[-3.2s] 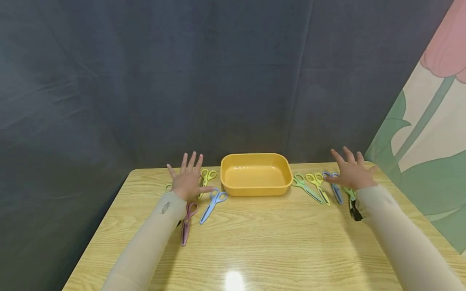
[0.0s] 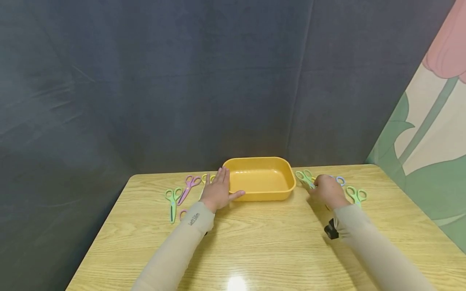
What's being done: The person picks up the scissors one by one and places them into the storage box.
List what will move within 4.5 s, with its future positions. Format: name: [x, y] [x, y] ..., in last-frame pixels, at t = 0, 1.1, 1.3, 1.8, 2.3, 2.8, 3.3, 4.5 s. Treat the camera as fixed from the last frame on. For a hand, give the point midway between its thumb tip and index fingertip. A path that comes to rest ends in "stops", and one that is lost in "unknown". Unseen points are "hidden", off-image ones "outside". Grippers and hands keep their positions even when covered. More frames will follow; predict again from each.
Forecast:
green scissors: [309, 182] [291, 165] [286, 165] [277, 168] [271, 169] [269, 173] [270, 176] [269, 181]
right hand: [320, 191] [302, 175] [297, 174] [290, 176] [282, 178] [279, 180] [280, 184] [279, 185]

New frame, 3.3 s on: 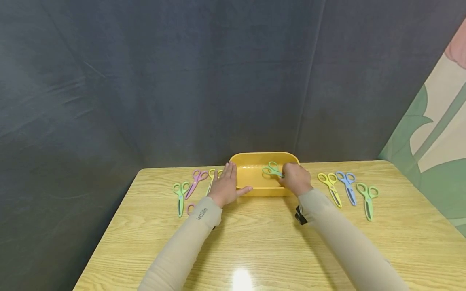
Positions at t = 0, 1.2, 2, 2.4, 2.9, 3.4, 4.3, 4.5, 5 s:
right hand: [287, 181] [287, 181] [288, 180] [288, 179] [287, 172] [290, 168] [305, 164] [310, 166] [317, 172]

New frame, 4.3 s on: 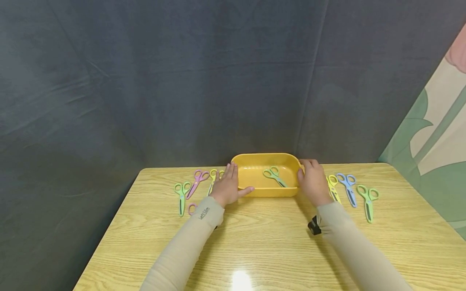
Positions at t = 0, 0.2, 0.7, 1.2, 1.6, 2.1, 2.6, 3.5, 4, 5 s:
right hand: [306, 165] [311, 167] [318, 174] [327, 183] [331, 191] [334, 196] [335, 195] [338, 193] [335, 194] [334, 194]

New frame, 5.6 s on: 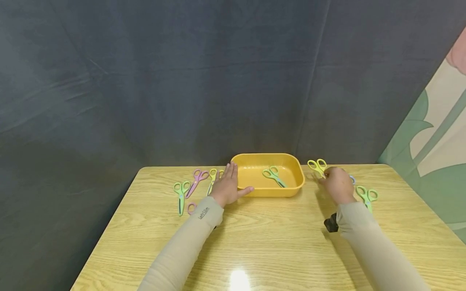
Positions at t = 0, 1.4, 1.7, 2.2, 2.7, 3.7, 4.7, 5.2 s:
yellow scissors: [321, 172] [278, 167] [274, 166] [267, 170] [263, 174] [261, 179] [259, 185] [258, 185]
right hand: [327, 179] [287, 170] [283, 170] [276, 174] [272, 177] stops

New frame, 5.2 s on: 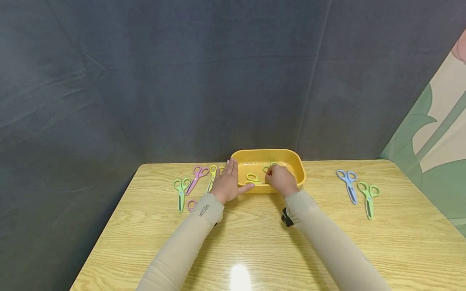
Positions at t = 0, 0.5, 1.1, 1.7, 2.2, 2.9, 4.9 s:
right hand: [273, 178] [272, 174] [270, 175] [281, 172] [298, 165] [328, 168] unknown

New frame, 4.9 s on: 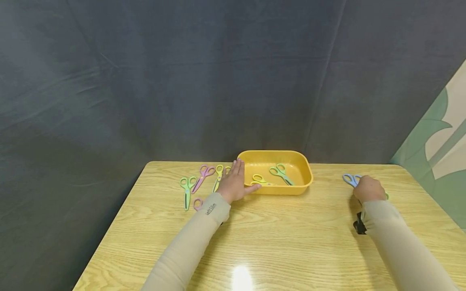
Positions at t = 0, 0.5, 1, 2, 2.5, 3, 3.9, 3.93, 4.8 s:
blue scissors: hidden hidden [356, 184] [351, 183] [346, 177] [333, 168] [300, 159] [299, 158] [279, 163]

